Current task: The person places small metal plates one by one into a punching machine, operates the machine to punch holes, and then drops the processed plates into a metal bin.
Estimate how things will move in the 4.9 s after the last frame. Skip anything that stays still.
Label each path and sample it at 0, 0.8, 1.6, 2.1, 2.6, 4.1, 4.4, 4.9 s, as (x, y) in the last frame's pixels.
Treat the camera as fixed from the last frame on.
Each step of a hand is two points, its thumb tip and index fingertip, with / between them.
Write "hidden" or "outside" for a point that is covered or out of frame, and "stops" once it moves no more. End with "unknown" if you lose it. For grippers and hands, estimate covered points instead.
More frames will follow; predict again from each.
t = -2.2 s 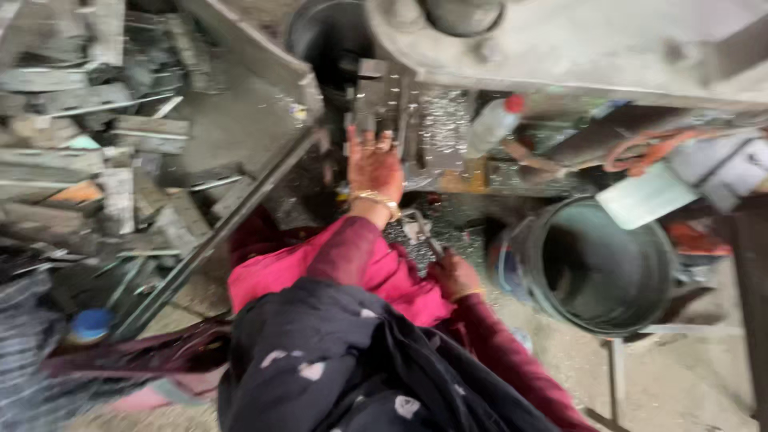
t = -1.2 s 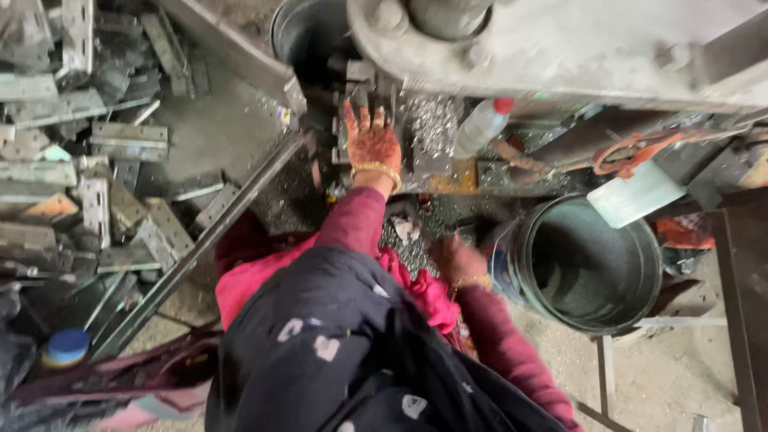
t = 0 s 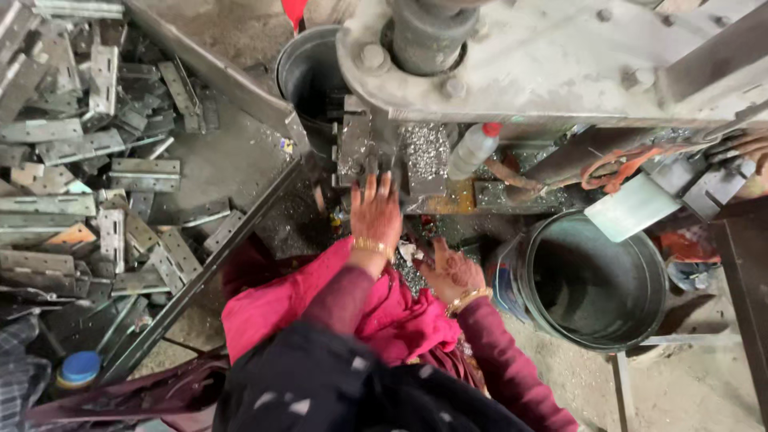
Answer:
bent metal lever handle: (418, 240) (425, 243) (419, 265) (429, 256) (421, 248) (428, 253) (417, 250) (424, 256)
perforated metal hinge plate: (382, 150) (361, 146) (357, 143) (360, 139) hidden hidden hidden hidden
perforated metal hinge plate: (175, 258) (175, 258) (175, 258) (175, 258) (193, 238) (365, 150) (353, 143) (362, 144)
left hand: (392, 206)/(391, 183) (386, 189)/(386, 180) (387, 173)/(385, 164) (384, 166)/(381, 148) (200, 240)/(196, 231) (395, 172)/(393, 160) (385, 179)/(383, 166) (390, 169)/(388, 154)
right hand: (419, 266)/(440, 239) (428, 276)/(440, 275) (427, 285)/(439, 285) (433, 291)/(440, 287) (432, 287)/(445, 286) (430, 272)/(443, 270) (427, 278)/(435, 278) (427, 288)/(437, 283)

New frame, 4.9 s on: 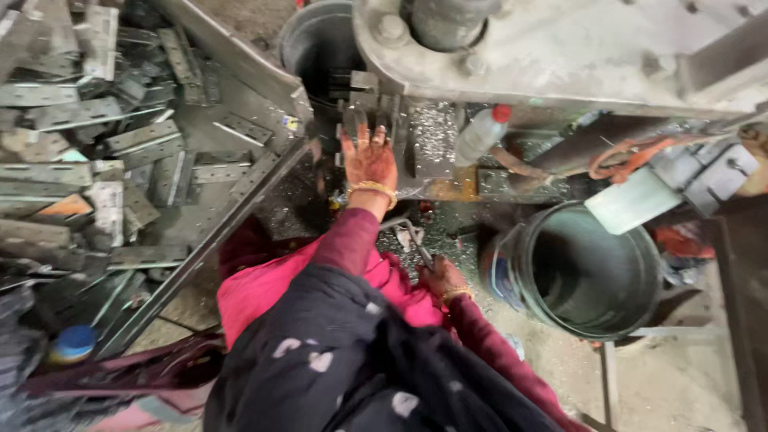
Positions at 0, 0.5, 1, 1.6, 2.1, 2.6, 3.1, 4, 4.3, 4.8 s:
perforated metal hinge plate: (359, 121) (353, 127) (390, 127) (358, 128) (356, 121) (352, 124) hidden hidden hidden hidden
perforated metal hinge plate: (221, 172) (221, 172) (221, 172) (221, 172) (221, 172) (221, 172) (204, 162) (383, 157) (366, 135) (360, 134)
left hand: (385, 150)/(383, 135) (388, 164)/(381, 145) (405, 153)/(395, 146) (388, 163)/(386, 151) (387, 154)/(384, 147) (390, 143)/(385, 130) (218, 174)/(220, 148) (393, 188)/(390, 173) (393, 172)/(386, 159) (388, 169)/(382, 154)
right hand: (419, 273)/(429, 268) (421, 264)/(443, 247) (424, 242)/(443, 231) (422, 266)/(438, 262) (424, 263)/(444, 254) (422, 269)/(435, 262) (427, 271)/(442, 259) (419, 273)/(436, 258) (429, 254)/(451, 242) (421, 264)/(440, 255)

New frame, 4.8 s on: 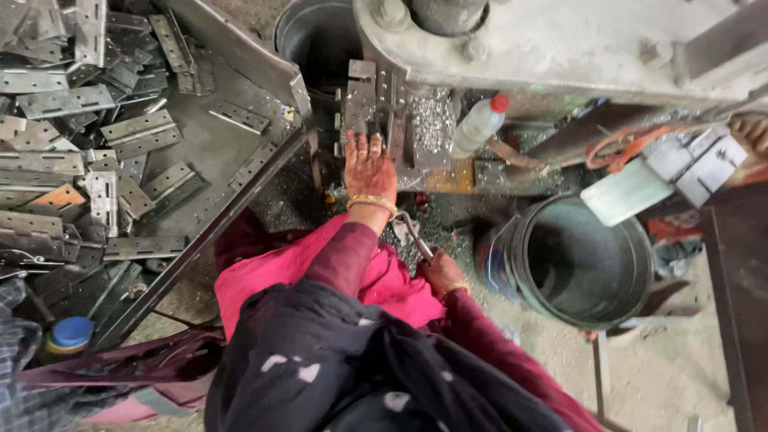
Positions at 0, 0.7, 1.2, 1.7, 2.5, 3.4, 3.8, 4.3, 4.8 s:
bent metal lever handle: (413, 233) (407, 233) (412, 231) (418, 231) (414, 219) (414, 236) (413, 232) (415, 218) (434, 209)
perforated metal hinge plate: (359, 121) (356, 109) (359, 103) (390, 110) (360, 125) (357, 120) (346, 113) hidden hidden
left hand: (386, 159)/(380, 144) (388, 138)/(384, 127) (392, 132)/(388, 123) (415, 142)/(408, 124) (389, 163)/(385, 153) (386, 145)/(382, 134) (381, 138)/(376, 122) (254, 170)/(237, 148) (262, 175)/(265, 146)
right hand: (418, 256)/(437, 246) (418, 259)/(435, 248) (416, 266)/(434, 253) (413, 256)/(439, 233) (418, 250)/(440, 241) (418, 264)/(435, 256) (415, 268)/(434, 252) (421, 264)/(439, 253) (358, 220)/(372, 178)

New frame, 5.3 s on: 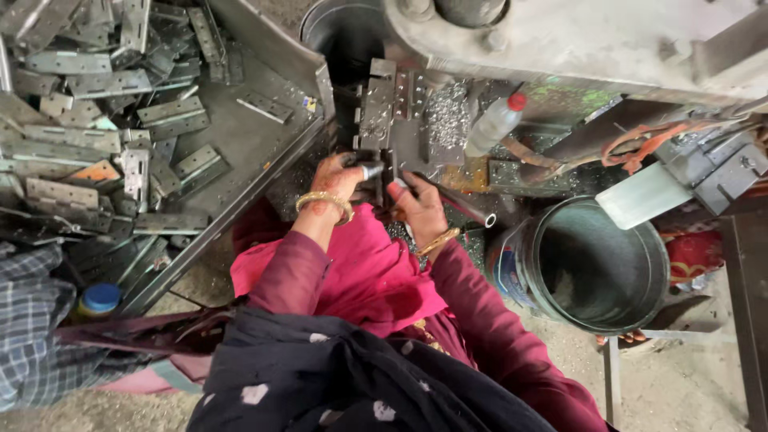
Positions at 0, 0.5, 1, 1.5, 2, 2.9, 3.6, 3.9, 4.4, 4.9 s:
bent metal lever handle: (454, 198) (438, 217) (431, 216) (433, 220) (431, 221) (424, 224) (427, 219) (430, 207) (430, 223) (434, 229)
perforated metal hinge plate: (370, 175) (402, 141) (381, 117) (379, 110) (380, 113) (379, 93) (398, 107) (378, 115) (377, 110) (389, 108)
left hand: (372, 170)/(369, 159) (414, 169)/(411, 151) (405, 153)/(403, 143) (406, 153)/(405, 147) (402, 146)/(403, 140) (404, 116)/(408, 97) (412, 153)/(407, 148) (404, 156)/(400, 146) (408, 144)/(405, 136) (410, 133)/(408, 122)
right hand: (392, 184)/(394, 169) (440, 240)/(459, 226) (431, 250)/(457, 241) (430, 243)/(452, 239) (432, 256)/(449, 247) (432, 258)/(445, 253) (433, 232)/(452, 224) (436, 234)/(459, 216) (437, 252)/(452, 247) (433, 259)/(452, 251)

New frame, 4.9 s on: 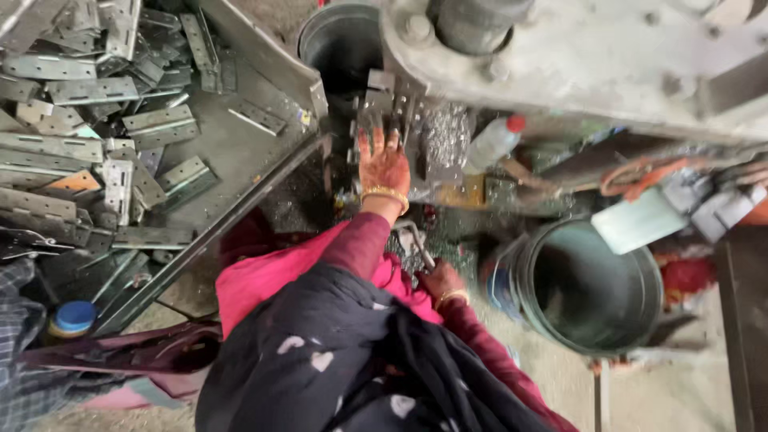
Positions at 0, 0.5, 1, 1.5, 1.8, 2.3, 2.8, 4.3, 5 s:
bent metal lever handle: (419, 241) (424, 233) (421, 232) (416, 220) (419, 222) (441, 208) (423, 230) (416, 231) (415, 234)
perforated metal hinge plate: (258, 118) (258, 118) (248, 105) (236, 127) (220, 144) (319, 239) (391, 153) (368, 120) (371, 109)
left hand: (396, 146)/(393, 135) (399, 145)/(394, 132) (285, 130)/(283, 112) (245, 132)/(249, 110) (242, 145)/(241, 129) (331, 200)/(324, 169) (398, 174)/(394, 168) (393, 149)/(389, 140) (389, 145)/(391, 126)
right hand: (418, 271)/(436, 262) (420, 264)/(441, 258) (429, 273)/(436, 273) (424, 259)/(437, 254) (416, 255)/(436, 241) (355, 215)/(360, 198) (432, 253)/(444, 246) (421, 267)/(434, 263) (416, 268)/(430, 262)

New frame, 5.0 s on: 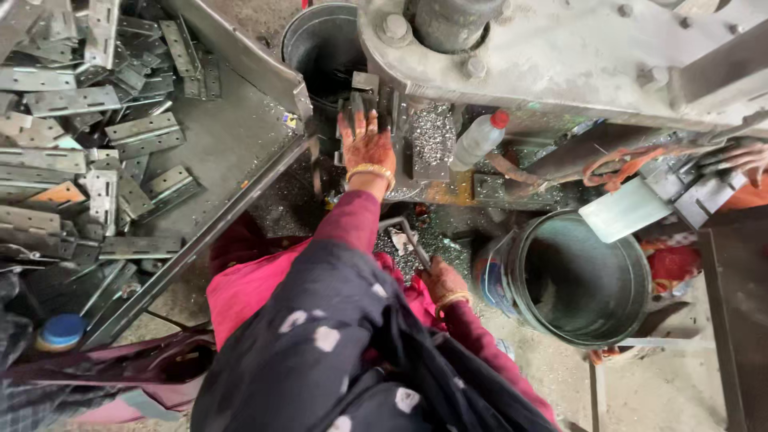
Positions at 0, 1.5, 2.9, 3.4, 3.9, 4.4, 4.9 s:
bent metal lever handle: (412, 236) (411, 235) (414, 219) (416, 223) (415, 202) (409, 235) (408, 235)
perforated metal hinge plate: (172, 188) (172, 188) (156, 173) (312, 204) (379, 163) (359, 123) (355, 121)
left hand: (383, 149)/(384, 131) (386, 150)/(384, 140) (198, 175)/(191, 165) (309, 204)/(305, 185) (381, 183)/(386, 169) (385, 160)/(379, 146) (382, 149)/(384, 133)
right hand: (414, 270)/(428, 264) (417, 265)/(430, 263) (425, 262)/(438, 261) (348, 239)/(356, 217) (431, 199)/(436, 194) (420, 260)/(429, 258) (415, 261)/(430, 260)

